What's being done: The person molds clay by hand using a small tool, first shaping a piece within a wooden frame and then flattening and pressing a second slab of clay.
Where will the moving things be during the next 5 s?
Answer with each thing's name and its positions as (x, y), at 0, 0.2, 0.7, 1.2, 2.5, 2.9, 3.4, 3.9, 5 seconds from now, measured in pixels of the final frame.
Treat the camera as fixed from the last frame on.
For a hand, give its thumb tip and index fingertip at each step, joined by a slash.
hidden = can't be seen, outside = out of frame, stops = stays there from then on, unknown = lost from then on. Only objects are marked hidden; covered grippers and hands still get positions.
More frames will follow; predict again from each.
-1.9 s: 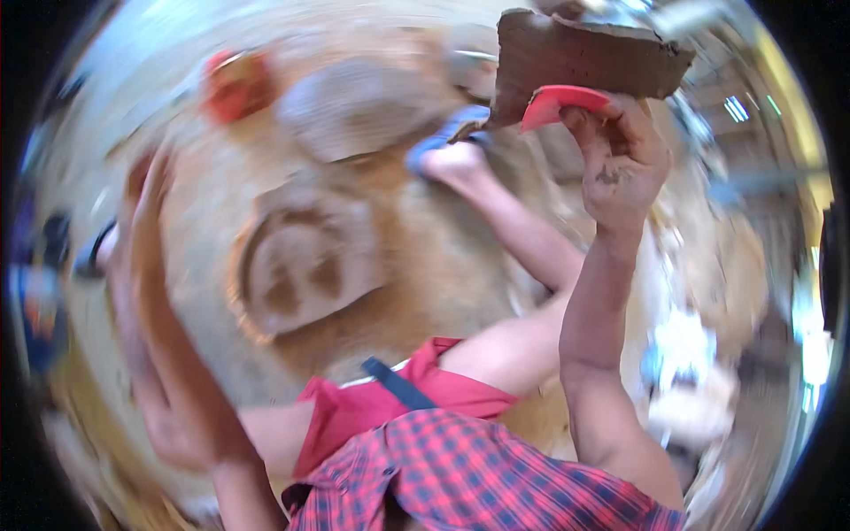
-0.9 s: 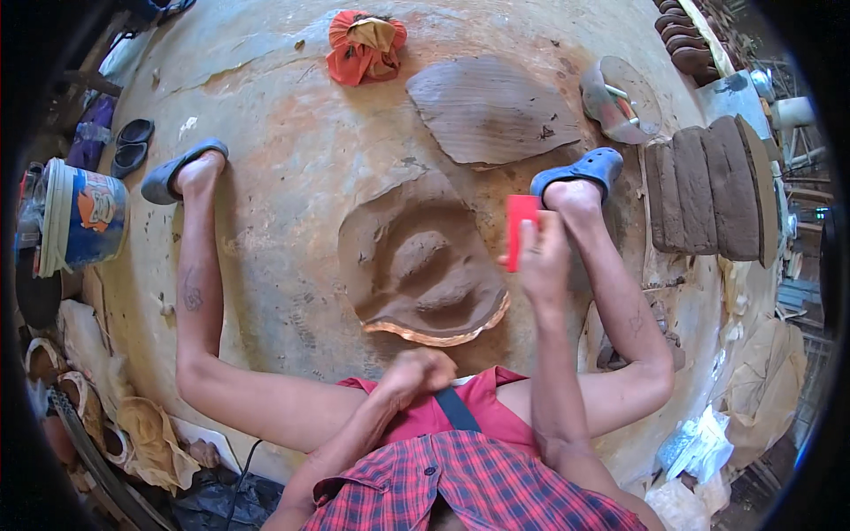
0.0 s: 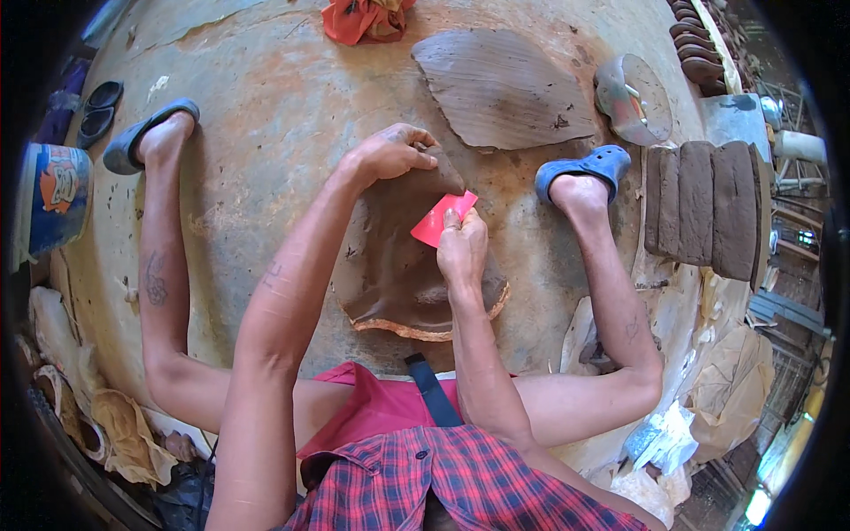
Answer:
orange-rimmed mold lined with clay: (414, 252) (413, 252) (423, 261) (423, 261) (423, 261) (423, 261) (423, 261) (399, 248) (374, 237)
red plastic scraper: (442, 219) (433, 220) (422, 224) (410, 242) (382, 312) (374, 291) (771, 296) (667, 370) (492, 245)
curved clay offcut: (432, 175) (427, 171) (428, 173) (422, 168) (342, 173) (301, 165) (746, 245) (644, 333) hidden
left hand: (436, 165)/(434, 149) (437, 164)/(437, 148) (442, 158)/(451, 141) (421, 145)/(429, 121) (285, 161)/(284, 121) (215, 213)/(199, 154) (530, 242)/(536, 213) (340, 290)/(355, 293) (322, 130)/(322, 122)
right hand: (449, 209)/(449, 215) (440, 207)/(440, 211) (424, 211)/(427, 212) (409, 232)/(415, 225) (385, 306)/(392, 302) (378, 306)/(376, 290) (767, 288)/(776, 277) (675, 368)/(673, 377) (488, 242)/(485, 234)

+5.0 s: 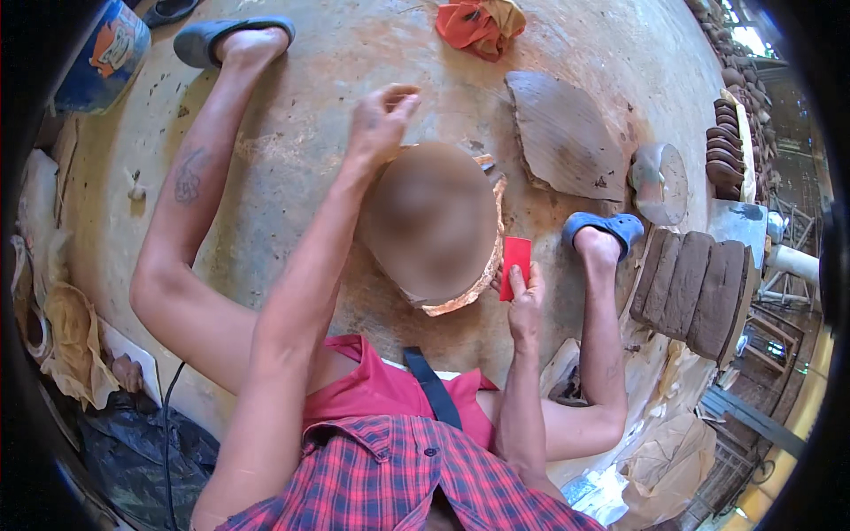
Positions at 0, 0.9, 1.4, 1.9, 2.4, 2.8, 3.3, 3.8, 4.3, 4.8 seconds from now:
red plastic scraper: (515, 267) (472, 226) (451, 285) (468, 200) (433, 221) (390, 244) (508, 297) stops
clay coil: hidden hidden (447, 259) (370, 223) (413, 245) (350, 233) (480, 270) (466, 267) hidden hidden
small clay lump: hidden hidden hidden hidden (424, 200) (356, 220) (488, 275) (544, 269) stops
left hand: (414, 108)/(411, 102) (445, 261)/(431, 262) (438, 278)/(431, 261) (405, 226)/(386, 209) (432, 255)/(401, 206) (380, 224)/(362, 204) (497, 288)/(491, 242) (466, 224)/(482, 274) (462, 218)/(490, 187) (433, 214)/(501, 151)
right hand: (514, 263)/(511, 255) (489, 237)/(482, 215) (454, 282)/(450, 267) (475, 206)/(473, 195) (443, 215)/(442, 202) (413, 257)/(410, 239) (492, 298)/(508, 267) (564, 265)/(569, 251) (523, 287)/(522, 210) (522, 279)/(563, 190)

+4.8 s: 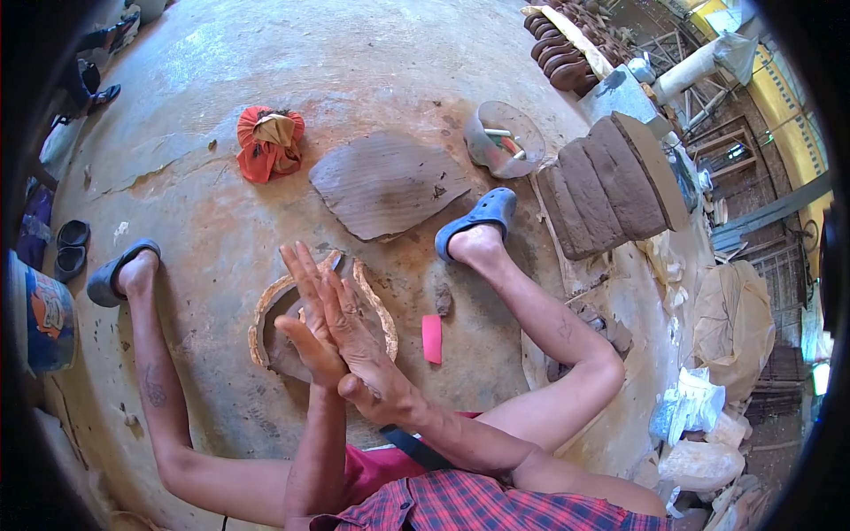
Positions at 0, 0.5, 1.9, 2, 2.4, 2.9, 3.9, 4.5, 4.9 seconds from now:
clay coil: hidden hidden (395, 266) (389, 285) (358, 296) (353, 293) (342, 291) stops
left hand: (263, 346)/(303, 261) (287, 318)/(331, 254) (272, 252)/(269, 230) (262, 269)/(264, 261) (273, 294)/(279, 294) (267, 301)/(274, 299) (268, 345)/(272, 339) (277, 362)/(281, 355) (276, 361)/(281, 354)
right hand: (340, 349)/(344, 259) (335, 335)/(352, 259) (383, 270)/(386, 248) (385, 283)/(384, 262) (369, 304)/(354, 294) (373, 299)/(351, 286) (376, 303)/(356, 286) (380, 305)/(364, 288) (388, 314)/(374, 293)

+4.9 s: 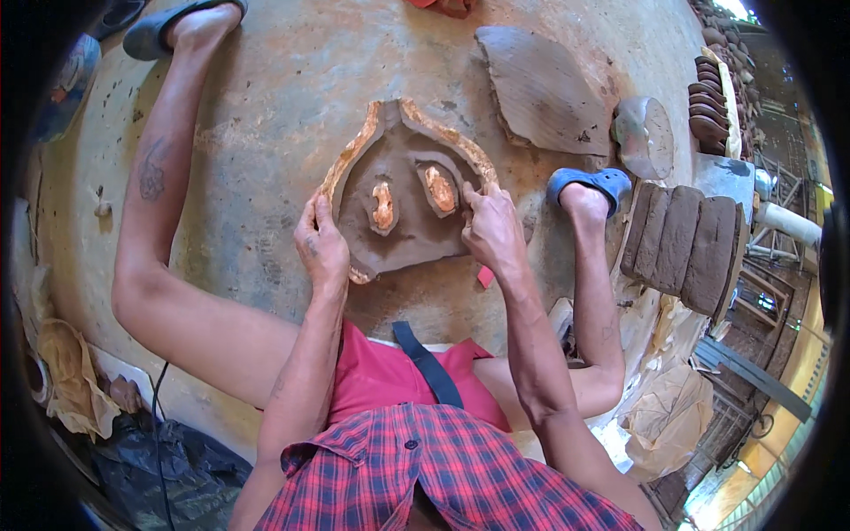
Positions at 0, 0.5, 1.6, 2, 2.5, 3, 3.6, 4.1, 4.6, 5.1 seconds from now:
clay coil: (444, 159) (439, 161) (457, 183) (450, 183) (458, 181) (447, 171) (437, 161) (428, 157) (412, 185) (409, 185)
left hand: (317, 196)/(322, 189) (315, 197)/(321, 191) (447, 247)/(430, 233) (420, 231)/(416, 214) (414, 209)/(417, 191) (372, 163)/(380, 149) (316, 158)/(306, 142) (337, 159)/(331, 148) (345, 157)/(331, 145) (342, 155)/(344, 151)
right hand: (470, 211)/(467, 181) (458, 228)/(469, 200) (462, 224)/(493, 157) (434, 235)/(467, 154) (421, 217)/(473, 153) (416, 205)/(475, 142) (411, 187)/(477, 134) (409, 167)/(477, 138) (418, 152)/(485, 135) (457, 170)/(431, 143)

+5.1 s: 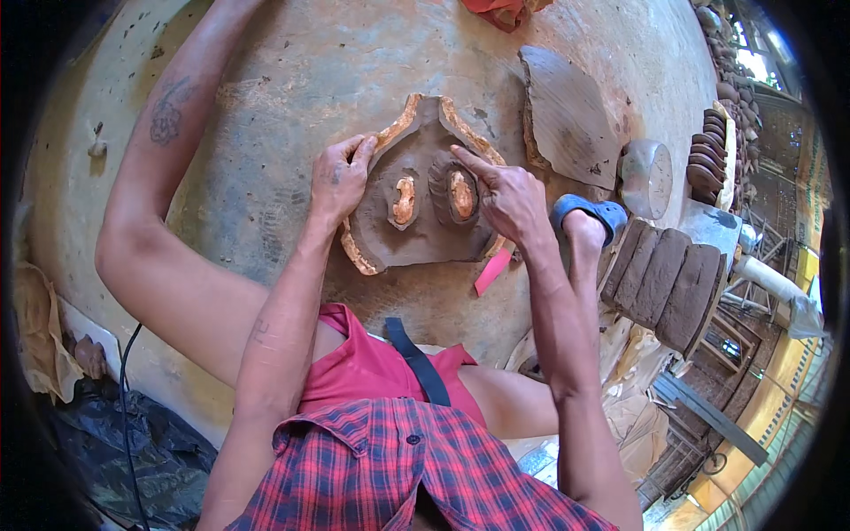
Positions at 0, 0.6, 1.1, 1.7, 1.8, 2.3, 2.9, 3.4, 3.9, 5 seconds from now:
orange-rimmed mold lined with clay: (428, 190) (427, 191) (430, 192) (409, 194) (410, 197) (412, 194) (427, 189) (419, 194) (421, 194) (434, 191)
clay coil: (446, 186) (438, 202) (438, 202) (438, 202) (438, 202) (438, 202) (438, 202) (438, 202) hidden hidden
left hand: (371, 139)/(371, 136) (370, 140)/(370, 136) (369, 138)/(368, 135) (407, 110)/(403, 107) (409, 111)/(405, 108) (405, 112)/(401, 108) (381, 129)/(379, 127) (396, 119)/(394, 118) (396, 119)/(393, 116) (366, 139)/(364, 135)
right hand: (481, 179)/(462, 148) (500, 203)/(476, 167) (450, 268)/(454, 240) (513, 193)/(467, 163) (514, 197)/(466, 166) (480, 278)/(469, 229) (479, 199)/(485, 202) (463, 197)/(462, 162) (459, 240)/(434, 185) (505, 229)/(501, 226)

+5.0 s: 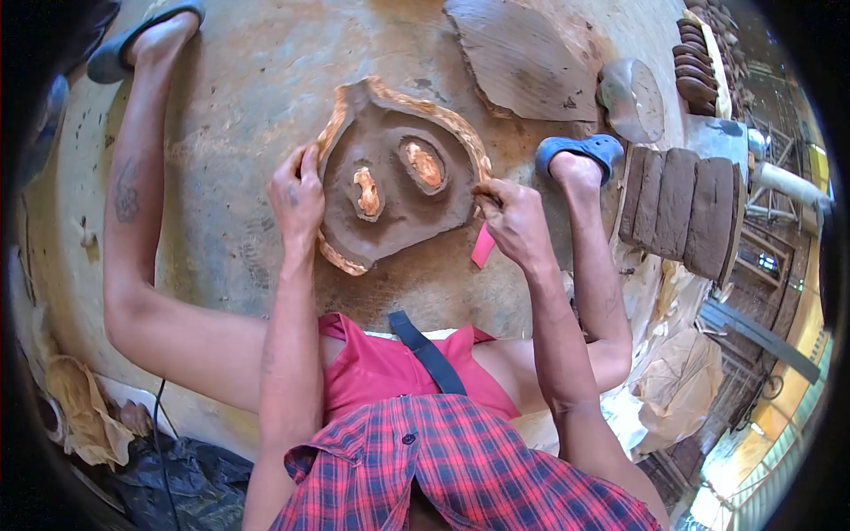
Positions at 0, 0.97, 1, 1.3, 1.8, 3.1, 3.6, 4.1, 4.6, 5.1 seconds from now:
small clay lump: (516, 205) (516, 205) (516, 205) (516, 205) (525, 193) (523, 273) (520, 250) (517, 231) (459, 181) (391, 147)
left hand: (312, 148)/(313, 144) (302, 170)/(310, 174) (300, 170)/(308, 174) (301, 161)/(305, 162) (389, 153)/(391, 118) (568, 232)/(547, 120) (496, 170)/(541, 156) (459, 169)/(535, 149) (392, 144)/(471, 114) (309, 164)/(313, 156)
right hand: (481, 194)/(478, 191) (395, 209)/(403, 207) (399, 199)/(405, 198) (535, 197)/(537, 206) (505, 210)/(514, 190) (590, 330)/(585, 179) (573, 279)/(576, 164) (566, 194)/(572, 154) (463, 198)/(498, 154) (403, 152)/(393, 130)

